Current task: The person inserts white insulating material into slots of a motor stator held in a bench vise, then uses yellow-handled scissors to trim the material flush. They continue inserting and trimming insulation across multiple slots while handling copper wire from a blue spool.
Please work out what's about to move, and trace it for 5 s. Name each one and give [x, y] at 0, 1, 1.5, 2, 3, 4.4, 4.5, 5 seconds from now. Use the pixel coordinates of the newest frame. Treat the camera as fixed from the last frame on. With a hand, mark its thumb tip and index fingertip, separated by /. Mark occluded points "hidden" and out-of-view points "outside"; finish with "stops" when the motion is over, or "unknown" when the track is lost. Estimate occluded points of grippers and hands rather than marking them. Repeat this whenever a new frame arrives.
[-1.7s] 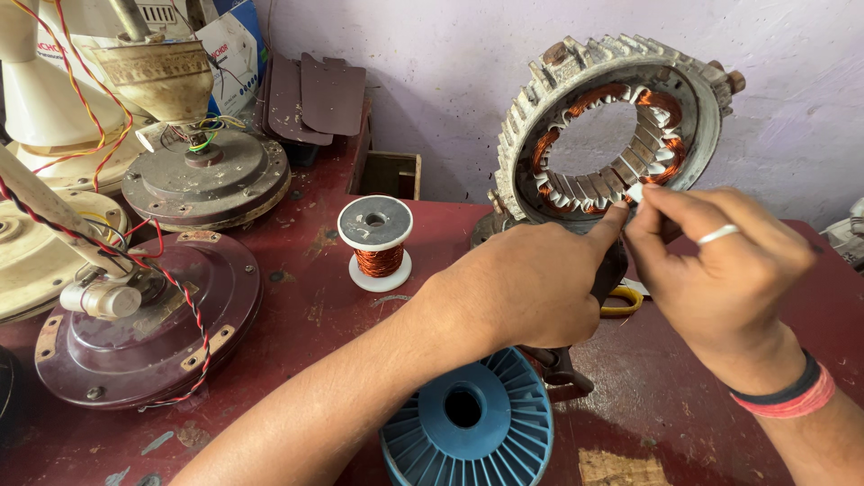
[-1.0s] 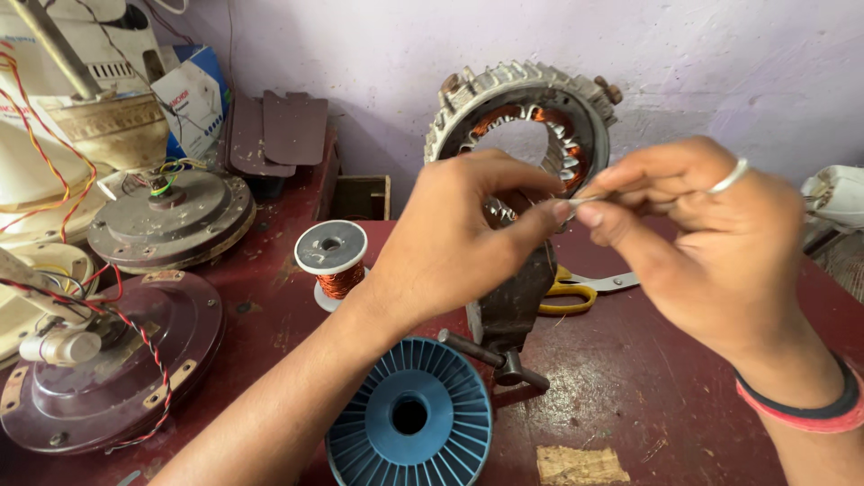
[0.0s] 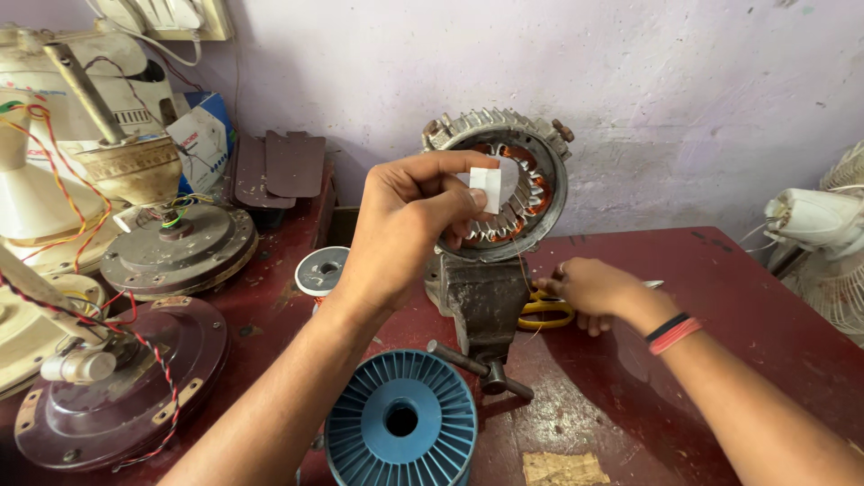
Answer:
white insulation paper piece: [486, 188] [443, 148] [473, 142] [544, 216] [430, 128] [433, 144] stops
yellow-handled scissors: [556, 304] [623, 276] [717, 113] [625, 170] [493, 237] [483, 245] stops
left hand: [478, 200]/[495, 171] [437, 146]/[438, 140] [467, 154]/[465, 141] [514, 240]/[544, 232] [428, 128]/[441, 125] [440, 149]/[447, 149] stops
right hand: [544, 276]/[555, 288] [614, 286]/[624, 270] [712, 144]/[676, 127] [584, 231]/[582, 177] [491, 328]/[477, 244] [483, 325]/[473, 267] stops

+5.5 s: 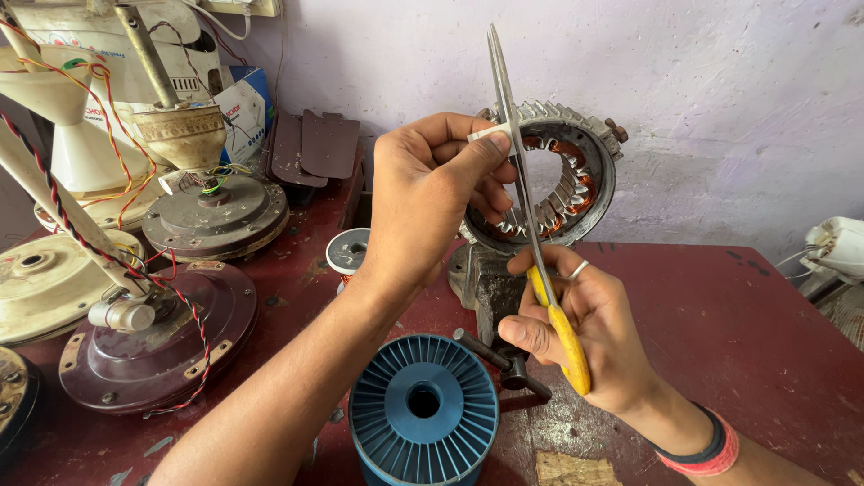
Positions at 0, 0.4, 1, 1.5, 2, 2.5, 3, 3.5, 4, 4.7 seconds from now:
white insulation paper piece: [490, 134] [503, 135] [510, 148] [512, 145] [509, 129] [497, 129] [495, 128] [496, 130] [495, 129] [524, 159]
yellow-handled scissors: [535, 243] hidden [648, 265] [729, 157] [618, 215] [533, 244] [530, 246] [532, 248] [530, 248] [678, 261]
left hand: [499, 138]/[506, 141] [487, 129]/[510, 124] [497, 149]/[509, 139] [511, 146]/[517, 134] [506, 129]/[507, 130] [504, 134]/[504, 136] [502, 132]/[503, 134] [500, 140]/[503, 134] [498, 139]/[501, 137] [514, 144]/[518, 147]
right hand: [512, 324]/[510, 271] [593, 256]/[600, 204] [645, 278]/[644, 259] [675, 180]/[705, 156] [565, 298]/[551, 206] [540, 334]/[510, 242] [532, 333]/[511, 253] [520, 334]/[509, 262] [512, 336]/[507, 264] [663, 257]/[672, 244]

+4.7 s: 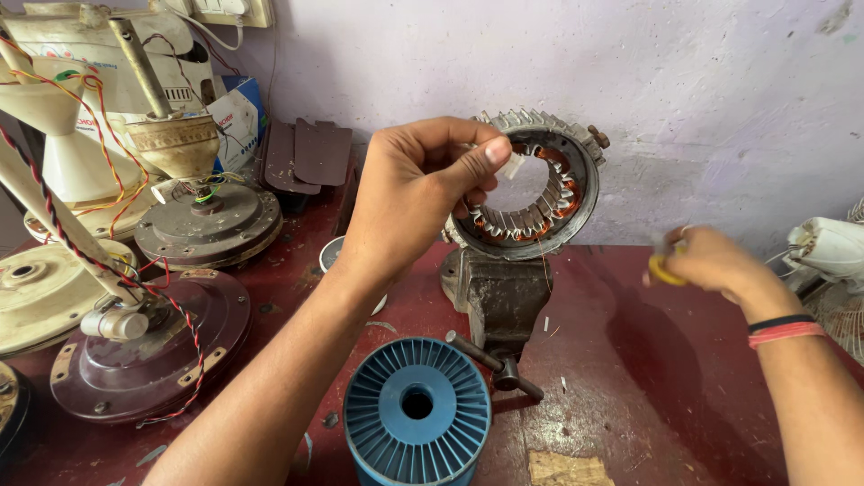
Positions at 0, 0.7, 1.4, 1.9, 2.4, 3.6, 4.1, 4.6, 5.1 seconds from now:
white insulation paper piece: [510, 162] [565, 192] [581, 221] [586, 235] [584, 241] [575, 254] [573, 258] [572, 256] [587, 213]
yellow-handled scissors: [664, 259] [648, 316] stops
left hand: [500, 147]/[505, 151] [547, 198]/[554, 184] [573, 235]/[574, 205] [573, 239]/[584, 227] [574, 244]/[583, 237] [572, 251]/[561, 275] [569, 255]/[562, 277] [567, 259]/[561, 277] [571, 283]/[550, 241]
right hand: [653, 256]/[662, 243] [662, 232]/[664, 251] [590, 233]/[596, 212] [596, 248]/[591, 223] [593, 253]/[589, 241] [594, 254]/[583, 267] [589, 259]/[579, 268] [590, 257]/[581, 270] [601, 218]/[602, 207]

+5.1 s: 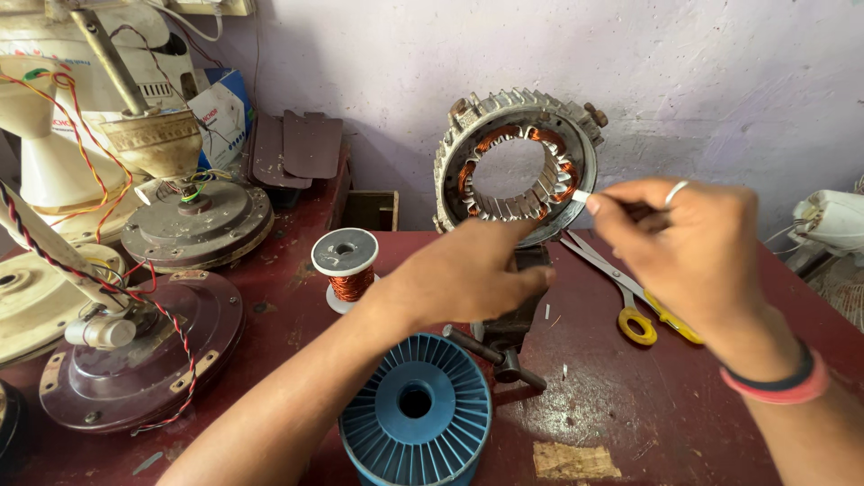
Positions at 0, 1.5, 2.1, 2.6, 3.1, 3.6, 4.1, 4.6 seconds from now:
white insulation paper piece: [581, 197] [542, 208] [539, 212] [540, 208] stops
left hand: [565, 272]/[543, 229] [504, 300]/[530, 210] [512, 310]/[530, 215] [512, 311]/[526, 217] [508, 313]/[525, 223] [508, 313]/[524, 210] stops
right hand: [596, 202]/[596, 190] [548, 215]/[556, 211] [542, 223]/[549, 214] [542, 217]/[551, 215] [540, 214]/[554, 216] [552, 228]/[552, 213] [568, 214]/[580, 209] [559, 215]/[575, 138]

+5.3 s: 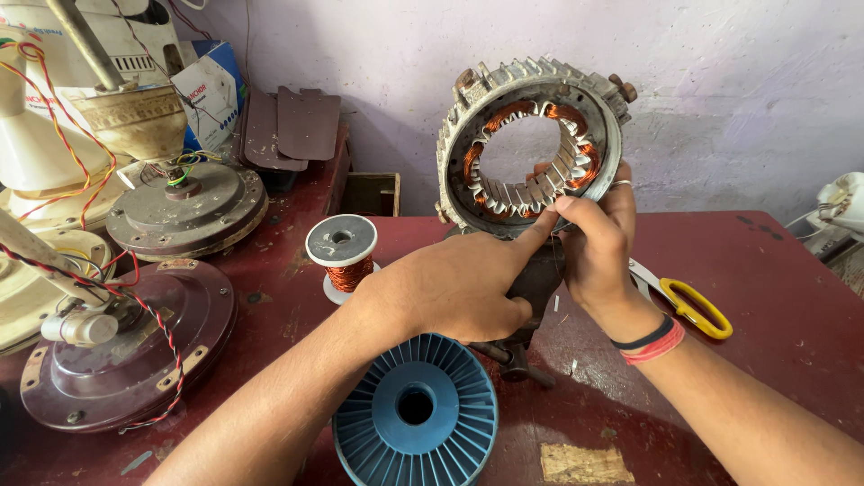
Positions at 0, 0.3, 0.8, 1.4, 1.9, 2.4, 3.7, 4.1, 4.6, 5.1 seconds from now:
thin copper wire strand: hidden hidden hidden hidden [555, 243] [551, 239] [534, 229] [545, 245] [545, 268] [547, 284]
left hand: [519, 310]/[542, 198] [521, 310]/[543, 199] [526, 313]/[549, 198] [532, 295]/[549, 200] [388, 114]/[416, 89] [420, 103]/[488, 135] [424, 120]/[506, 153] [425, 118]/[507, 161] [423, 114]/[506, 160] [440, 107]/[449, 111]
right hand: [569, 202]/[582, 149] [564, 198]/[573, 160] [565, 193]/[561, 166] [573, 198]/[584, 145] [586, 205]/[592, 204] [550, 247]/[570, 247] [528, 239]/[546, 254] [546, 267]/[570, 271] [563, 321]/[588, 329] [579, 344]/[617, 348]

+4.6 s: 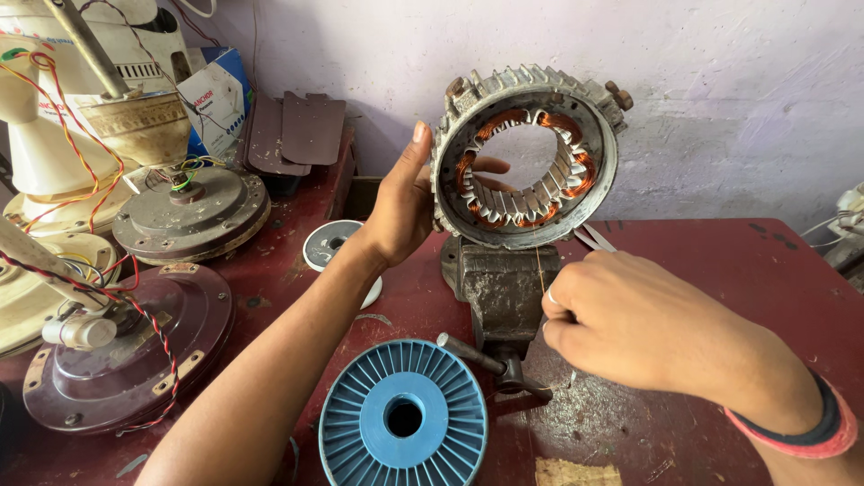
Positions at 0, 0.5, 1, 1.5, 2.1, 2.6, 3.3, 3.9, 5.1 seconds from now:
large blue wire spool: [404, 416] [404, 416] [404, 416] [404, 416] [404, 416] [372, 447] outside [93, 113] [47, 270]
thin copper wire strand: [541, 277] [542, 293] [541, 291] [530, 301] [491, 324] [494, 364] hidden hidden hidden
left hand: [415, 123]/[502, 167] [430, 117]/[440, 120] [488, 305]/[544, 276] [497, 286]/[516, 255] [448, 439]/[467, 319] [398, 410]/[463, 319] outside/[50, 102] outside/[49, 35] [49, 127]/[91, 114]
right hand: [559, 332]/[586, 339] [574, 355]/[613, 360] [555, 313]/[569, 329] [551, 281]/[553, 255] [528, 432]/[523, 416] [543, 455]/[533, 446] [655, 262]/[643, 258] [676, 425]/[595, 301] unknown

